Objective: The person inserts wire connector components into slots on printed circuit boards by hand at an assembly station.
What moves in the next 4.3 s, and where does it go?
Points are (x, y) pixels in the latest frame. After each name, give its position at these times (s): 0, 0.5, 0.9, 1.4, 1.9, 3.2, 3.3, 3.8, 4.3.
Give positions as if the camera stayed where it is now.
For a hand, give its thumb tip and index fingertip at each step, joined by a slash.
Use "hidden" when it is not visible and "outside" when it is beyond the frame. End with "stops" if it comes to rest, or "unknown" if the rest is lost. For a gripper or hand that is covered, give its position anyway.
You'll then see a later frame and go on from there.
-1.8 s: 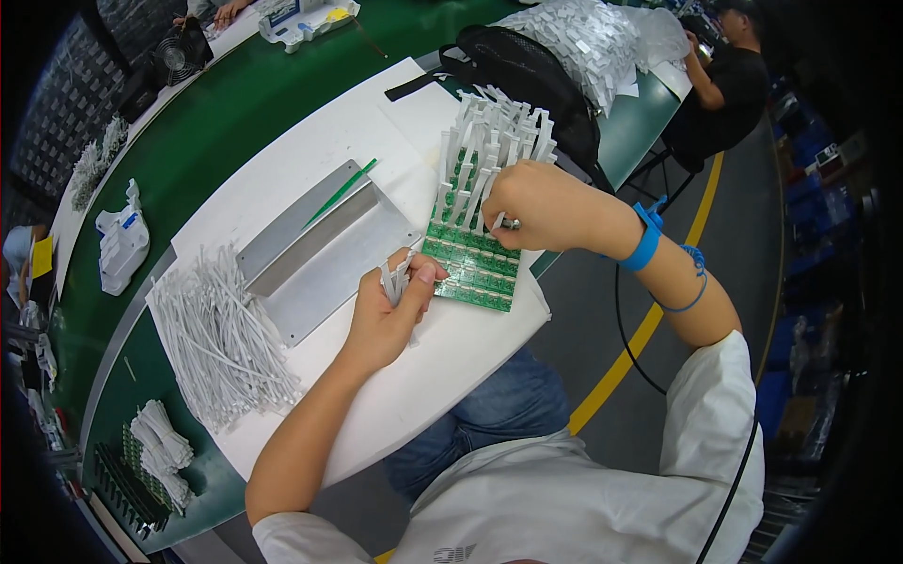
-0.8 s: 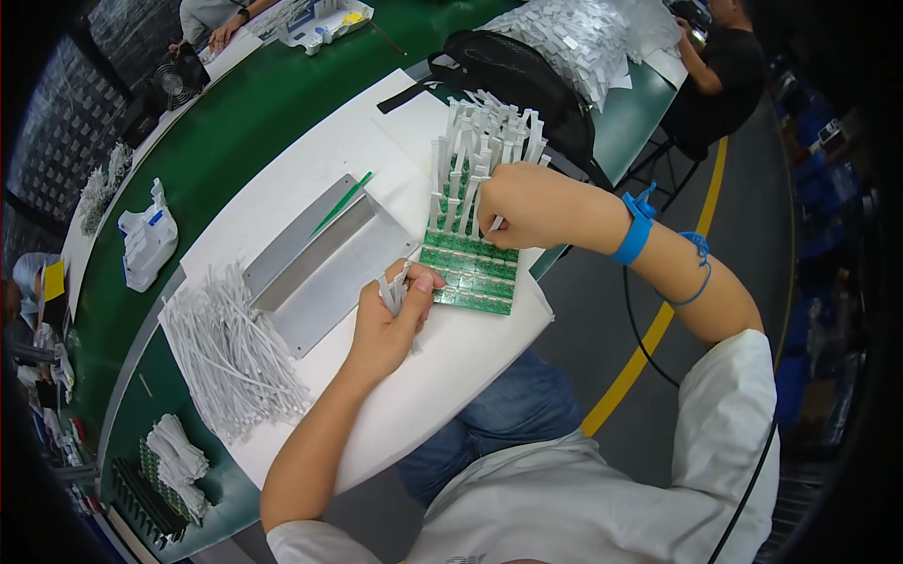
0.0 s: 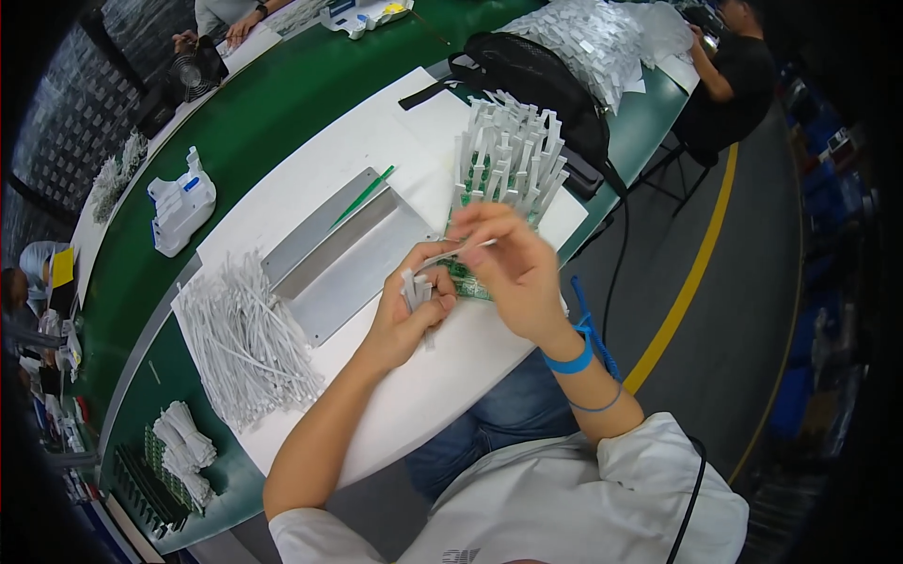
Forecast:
white ribbon cable with connectors: (454, 252) (532, 234) (524, 233) (521, 219) (524, 210) (530, 208) (530, 208) (535, 208) hidden
left hand: (444, 303)/(457, 247) (453, 294)/(463, 268) (448, 300)/(460, 274) (447, 293)/(461, 274) (452, 286)/(461, 266) (458, 279)/(469, 265) (459, 278)/(470, 264) (468, 280)/(476, 265) (444, 312)/(449, 246)
right hand: (471, 247)/(471, 237) (534, 238)/(531, 232) (535, 240)/(533, 233) (526, 232)/(523, 224) (527, 224)/(525, 219) (536, 221)/(533, 213) (535, 219)/(533, 212) (540, 217)/(538, 213) (535, 235)/(543, 228)

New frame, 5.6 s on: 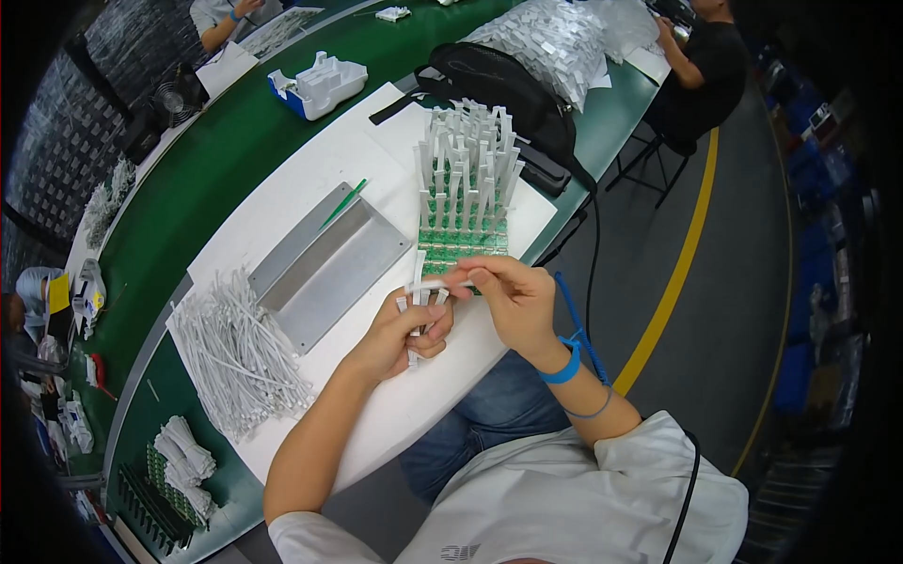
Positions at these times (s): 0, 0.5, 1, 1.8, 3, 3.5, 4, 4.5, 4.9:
green circuit board panel: (463, 231) (463, 231) (469, 228) (462, 228) hidden (462, 216) (460, 219) (430, 229) (430, 229)
small bunch of white ribbon cables: (419, 310) (436, 318) (414, 287) (414, 275) hidden (419, 258) (415, 264) (355, 280) (353, 296)
white ribbon cable with connectors: (440, 285) (466, 300) (545, 220) (504, 215) (502, 203) (499, 201) (499, 208) hidden hidden
left hand: (436, 294)/(462, 298) (433, 277)/(455, 317) (455, 297)/(433, 272) (442, 287)/(417, 246) unknown
right hand: (472, 274)/(459, 263) (474, 319)/(459, 279) (532, 224)/(531, 218) (504, 223)/(501, 212) (503, 212)/(503, 202) (504, 209)/(504, 202) (506, 213)/(507, 203) (387, 263)/(391, 253) (349, 267)/(344, 264)

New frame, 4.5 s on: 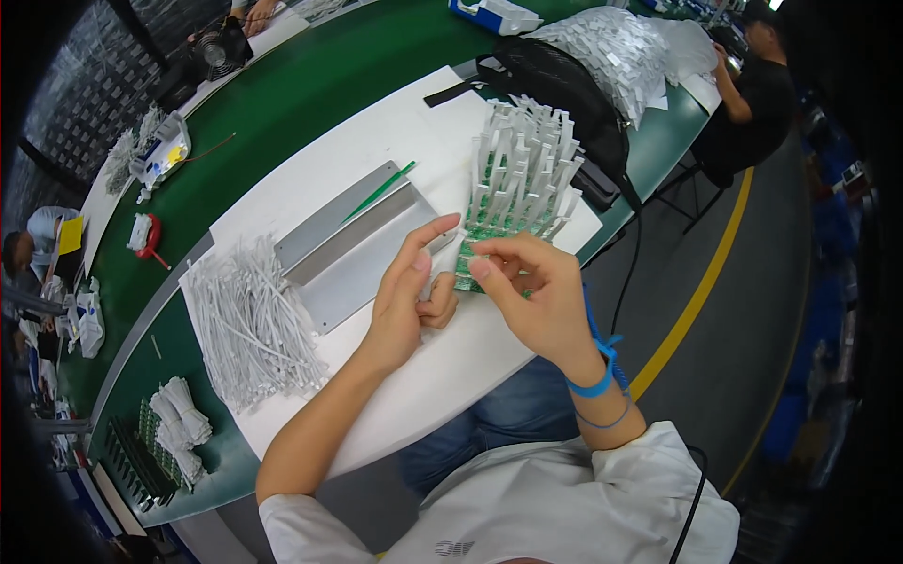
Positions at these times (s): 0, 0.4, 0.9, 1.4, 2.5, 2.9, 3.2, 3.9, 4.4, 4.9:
green circuit board panel: (508, 230) (508, 230) (480, 237) (469, 234) (468, 245) (463, 246) stops
small bunch of white ribbon cables: (429, 282) (419, 298) (417, 299) hidden hidden hidden hidden (407, 295) stops
white ribbon cable with connectors: (442, 244) (428, 252) (441, 259) (444, 224) (433, 238) (416, 236) (411, 238) (426, 234) stops
left hand: (422, 250)/(462, 229) (418, 265)/(439, 232) (446, 293)/(415, 237) (442, 291)/(401, 241) (434, 299)/(412, 263) (430, 300)/(407, 262) (429, 303)/(404, 262) (429, 298)/(406, 258) stops
right hand: (470, 269)/(476, 258) (424, 267)/(417, 262) (445, 248)/(443, 256) (429, 243)/(448, 233) (430, 249)/(431, 241) (427, 248)/(432, 241) (427, 247)/(432, 240) (426, 244)/(426, 239) (427, 239)/(429, 235) (421, 247)/(421, 240)

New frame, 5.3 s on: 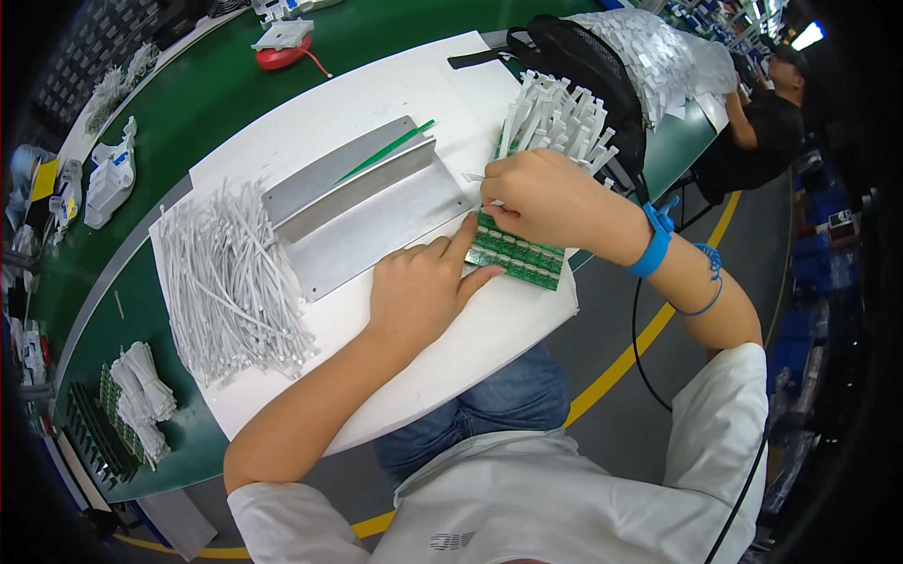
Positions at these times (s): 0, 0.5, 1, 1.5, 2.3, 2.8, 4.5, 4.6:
green circuit board panel: (528, 216) (531, 218) (541, 230) (546, 217) (587, 191) (609, 148) (569, 97) (570, 97)
small bunch of white ribbon cables: (469, 268) (472, 267) (478, 281) (483, 268) (506, 252) (548, 159) (528, 106) (529, 105)
white ribbon cable with connectors: (484, 183) (503, 200) (514, 210) (514, 185) (654, 215) (660, 132) (607, 104) (608, 104)
left hand: (497, 272)/(472, 219) (504, 273)/(476, 219) (509, 287)/(481, 232) (514, 271)/(487, 221) (548, 246)/(516, 192) (579, 171)/(562, 143) (548, 121)/(536, 104) (549, 121)/(537, 104)
right hand: (501, 206)/(505, 202) (508, 208)/(510, 205) (517, 220)/(516, 215) (513, 198)/(510, 195) (646, 222)/(644, 216) (658, 135)/(651, 135) (598, 102)/(599, 100) (599, 101)/(600, 99)

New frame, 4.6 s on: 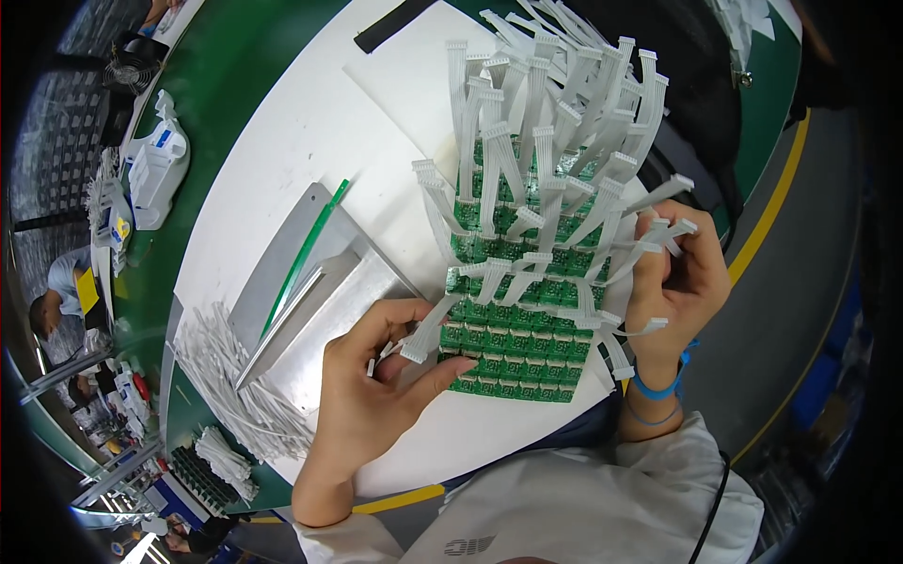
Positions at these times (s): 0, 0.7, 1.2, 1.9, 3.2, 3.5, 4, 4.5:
green circuit board panel: (525, 279) outside outside outside outside (348, 559) (350, 560) outside
small bunch of white ribbon cables: (392, 360) (327, 552) outside outside (334, 542) (336, 537) (336, 536) (328, 543)
white ribbon cable with connectors: (666, 240) outside outside outside (327, 535) (324, 527) (322, 534) (318, 539)
left hand: (460, 364)/(429, 320) outside/(348, 554) outside outside (357, 558)/(322, 532) (363, 553)/(327, 530) (362, 552)/(325, 527) (353, 561)/(318, 535)
right hand: (641, 227)/(648, 215) outside outside outside (330, 539)/(330, 536) (336, 535)/(333, 530) (328, 539)/(327, 533) (324, 543)/(323, 536)

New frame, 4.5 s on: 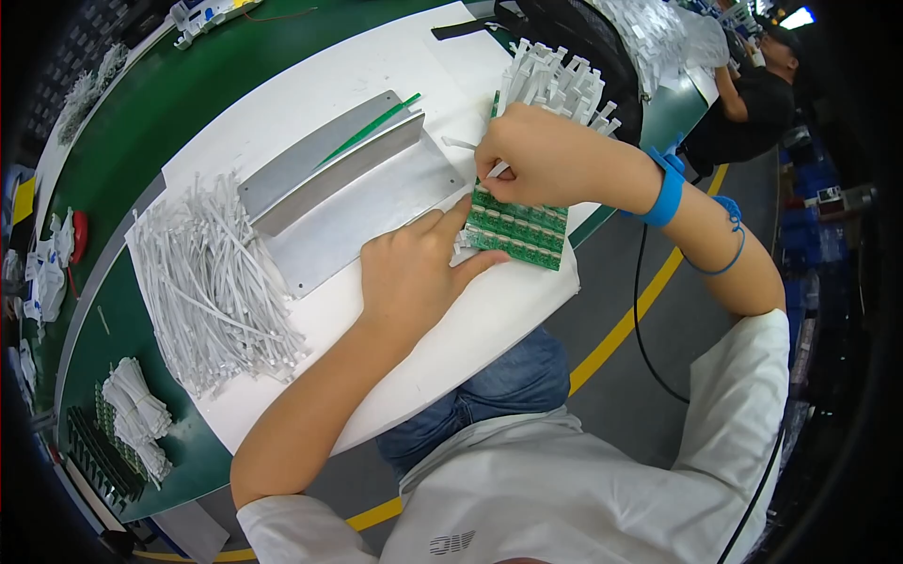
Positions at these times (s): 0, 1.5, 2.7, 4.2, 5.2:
green circuit board panel: (526, 192) (524, 192) (496, 214) (505, 229) (533, 232)
small bunch of white ribbon cables: (463, 243) (458, 248) (432, 272) (441, 284) (474, 269)
white ribbon cable with connectors: (494, 166) (490, 165) (462, 183) (436, 198) (472, 194)
left hand: (503, 259)/(469, 199) (497, 263)/(465, 203) (471, 290)/(433, 230) (479, 300)/(443, 236) (508, 282)/(478, 236)
right hand: (493, 182)/(491, 177) (491, 187)/(494, 180) (464, 196)/(463, 193) (477, 216)/(479, 213) (505, 208)/(503, 202)

